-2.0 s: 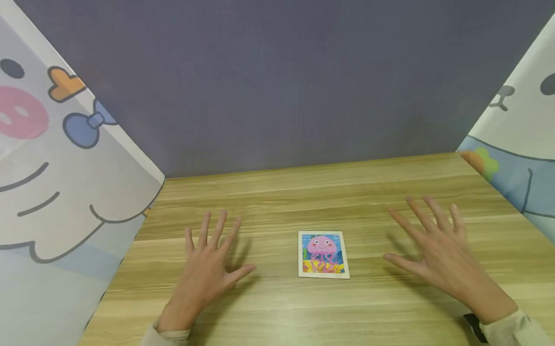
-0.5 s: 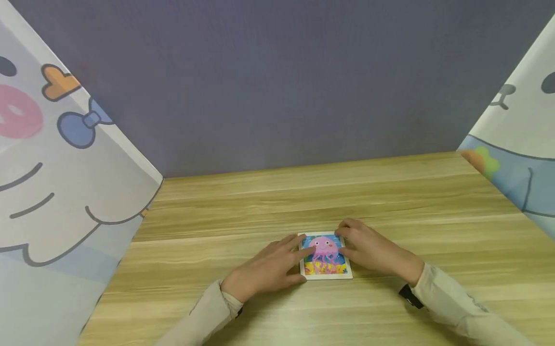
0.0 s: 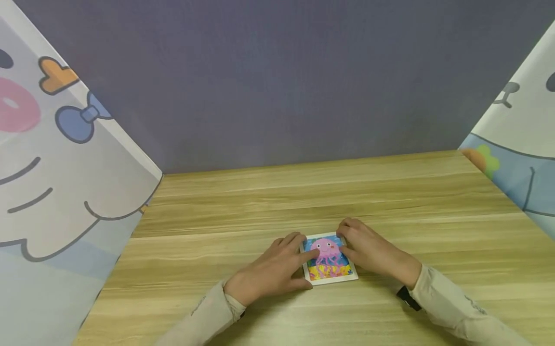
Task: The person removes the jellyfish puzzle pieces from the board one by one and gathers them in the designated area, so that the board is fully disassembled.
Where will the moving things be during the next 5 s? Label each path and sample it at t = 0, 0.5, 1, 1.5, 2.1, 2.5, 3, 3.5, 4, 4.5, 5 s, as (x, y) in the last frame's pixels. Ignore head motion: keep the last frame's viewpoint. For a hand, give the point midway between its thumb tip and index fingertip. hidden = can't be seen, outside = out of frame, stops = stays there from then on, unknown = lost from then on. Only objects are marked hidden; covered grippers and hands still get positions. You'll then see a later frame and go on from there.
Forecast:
blue and pink corner puzzle piece with a red cheek: (336, 242) (336, 242) (336, 242) (333, 245) (334, 244) (333, 243) (337, 239) (344, 229) (355, 223) (365, 219) (365, 223)
right hand: (340, 248) (338, 250) (338, 253) (335, 251) (337, 250) (338, 248) (342, 242) (349, 231) (360, 223) (372, 221) (371, 224)

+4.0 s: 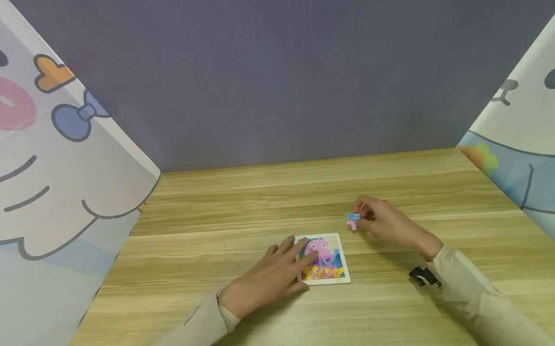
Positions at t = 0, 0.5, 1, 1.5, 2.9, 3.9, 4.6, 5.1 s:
blue and pink corner puzzle piece with a red cheek: (353, 221) (363, 218) (363, 221) (363, 224) hidden (365, 224) stops
right hand: (358, 221) (370, 219) (369, 222) (370, 222) (338, 226) (322, 245) stops

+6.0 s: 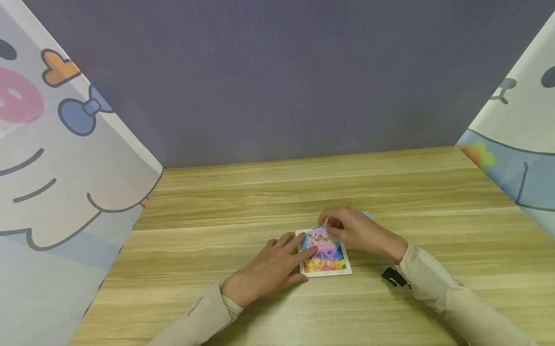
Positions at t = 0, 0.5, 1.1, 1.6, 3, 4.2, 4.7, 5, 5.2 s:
pink puzzle piece with jellyfish eyes: (318, 234) (322, 226) (344, 217) (358, 212) (361, 219) stops
thin wooden toothpick: (325, 223) (330, 217) (351, 209) (367, 203) (370, 209) (375, 208) (333, 213) (318, 217) (308, 232)
right hand: (325, 233) (329, 226) (352, 216) (367, 211) (368, 219) (359, 213) (332, 219) (317, 227) (310, 237)

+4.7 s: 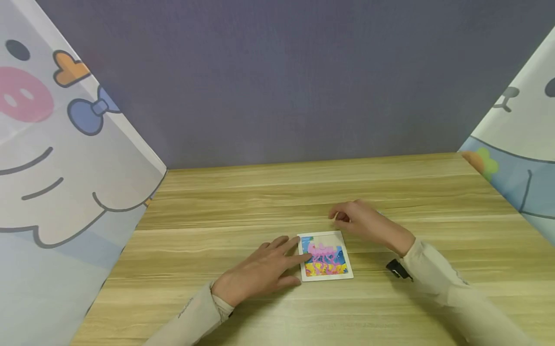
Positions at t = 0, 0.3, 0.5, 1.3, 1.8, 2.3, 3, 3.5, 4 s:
light blue corner puzzle piece with a pink tab: (308, 242) (308, 242) (308, 242) (308, 242) (308, 242) (309, 242) (328, 222) (338, 220) (343, 221)
thin wooden toothpick: (336, 216) (321, 220) (310, 235) (311, 235) (312, 235) (313, 230) hidden hidden hidden
right hand: (334, 223) (320, 230) (312, 239) (311, 250) (309, 241) (312, 241) (330, 219) (343, 218) (346, 219)

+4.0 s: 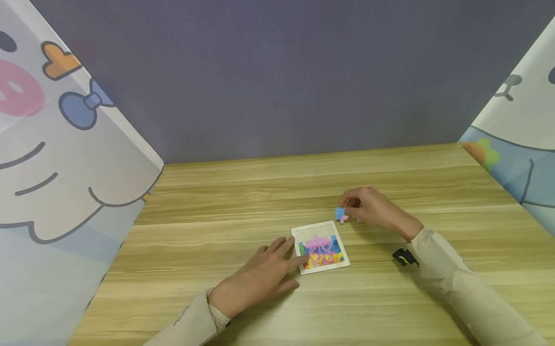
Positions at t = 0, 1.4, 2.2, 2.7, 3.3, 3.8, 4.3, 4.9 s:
left hand: (304, 275) (307, 276) (307, 277) (312, 275) (319, 282) stops
right hand: (345, 212) (349, 213) (344, 216) (334, 234) (330, 248) (330, 249) (330, 248) (334, 244)

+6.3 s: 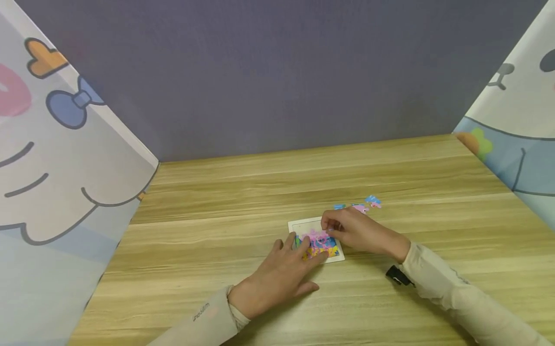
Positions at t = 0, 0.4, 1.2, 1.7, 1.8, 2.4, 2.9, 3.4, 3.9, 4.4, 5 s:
pink and dark blue edge puzzle piece: (325, 236) (327, 232) (353, 216) (374, 208) (375, 207) (379, 217) (380, 222) (380, 222) (381, 224) (380, 226) hidden
right hand: (329, 236) (331, 230) (358, 216) (378, 207) (381, 207) (385, 217) (384, 222) (385, 223) (384, 223) (371, 217) (333, 224)

